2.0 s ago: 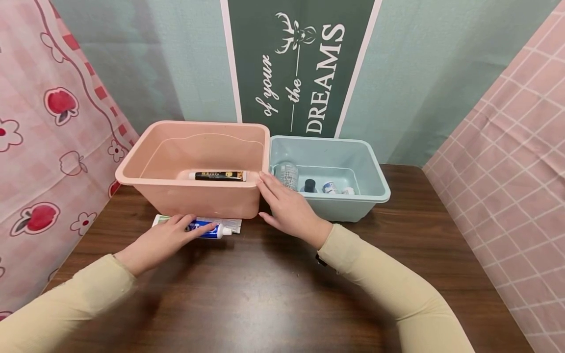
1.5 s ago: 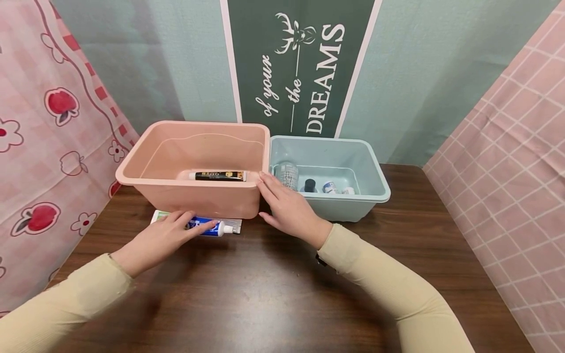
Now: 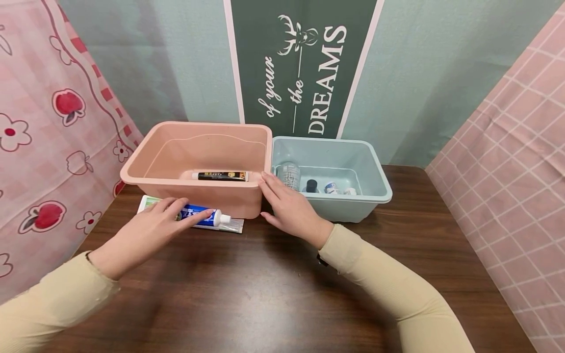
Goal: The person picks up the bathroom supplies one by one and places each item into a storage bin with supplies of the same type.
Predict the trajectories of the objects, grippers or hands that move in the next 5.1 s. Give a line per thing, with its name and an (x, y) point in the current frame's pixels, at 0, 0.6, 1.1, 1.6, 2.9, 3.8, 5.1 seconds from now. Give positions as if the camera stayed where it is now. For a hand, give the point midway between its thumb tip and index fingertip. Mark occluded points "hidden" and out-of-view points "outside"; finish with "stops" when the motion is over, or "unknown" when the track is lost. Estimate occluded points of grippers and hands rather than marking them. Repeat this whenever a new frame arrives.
blue and white toothpaste tube: (187, 212) (182, 203) (180, 196) (181, 189) (185, 161) (191, 151) (199, 139)
left hand: (196, 217) (191, 209) (188, 200) (188, 194) (190, 169) (197, 160) (209, 147)

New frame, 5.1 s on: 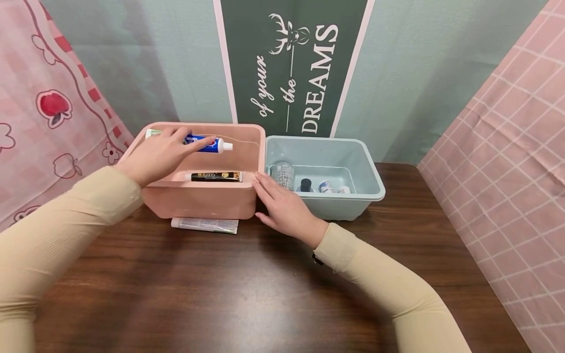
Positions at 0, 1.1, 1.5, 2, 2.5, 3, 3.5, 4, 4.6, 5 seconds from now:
blue and white toothpaste tube: (191, 140) (195, 133) (198, 131) (198, 130) (200, 125) (204, 124) (205, 121) (206, 123) (207, 173) (207, 173)
left hand: (201, 148) (205, 134) (206, 133) (206, 130) (208, 124) (212, 124) (214, 121) (215, 121) (209, 117) (209, 125)

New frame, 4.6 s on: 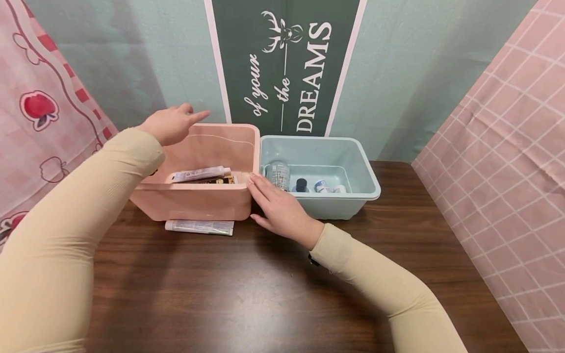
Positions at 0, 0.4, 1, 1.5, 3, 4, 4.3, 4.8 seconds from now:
left hand: (201, 117) (201, 125) (199, 133) (197, 140) (194, 166) (192, 185) (190, 188) (188, 193)

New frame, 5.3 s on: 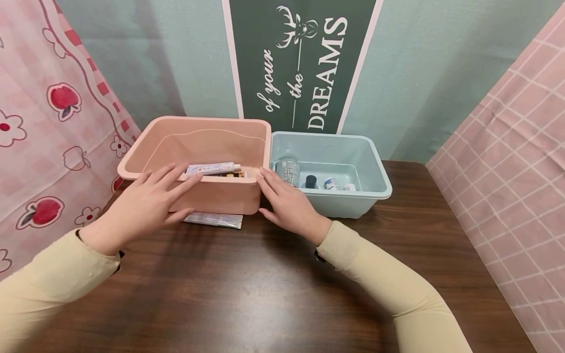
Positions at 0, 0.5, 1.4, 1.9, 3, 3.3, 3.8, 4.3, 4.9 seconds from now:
slim white tube: (210, 220) (210, 220) (210, 220) (210, 220) (213, 225) (210, 230) (200, 233) (198, 231) (194, 224)
left hand: (199, 193) (201, 207) (209, 222) (210, 228) (211, 227) (207, 230) (201, 233) (202, 231) (200, 226)

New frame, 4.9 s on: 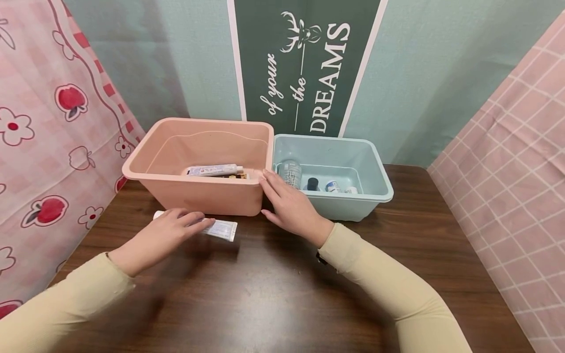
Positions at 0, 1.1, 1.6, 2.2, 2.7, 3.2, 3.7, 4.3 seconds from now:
slim white tube: (198, 224) (184, 192) (182, 173) (191, 161) (195, 153) (198, 147) (201, 144) (203, 134)
left hand: (203, 227) (187, 195) (183, 178) (194, 161) (198, 153) (202, 147) (205, 143) (211, 134)

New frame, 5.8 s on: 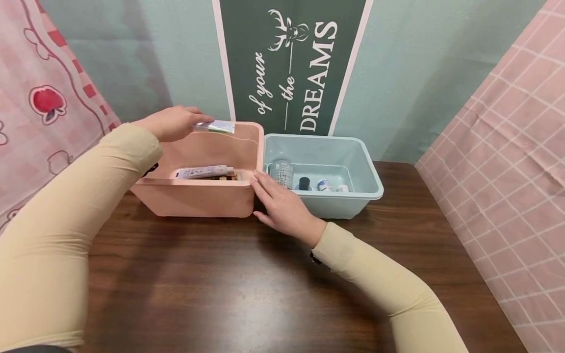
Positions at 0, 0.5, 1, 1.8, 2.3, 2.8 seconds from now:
slim white tube: (199, 125) (200, 125) (203, 128) (210, 166) stops

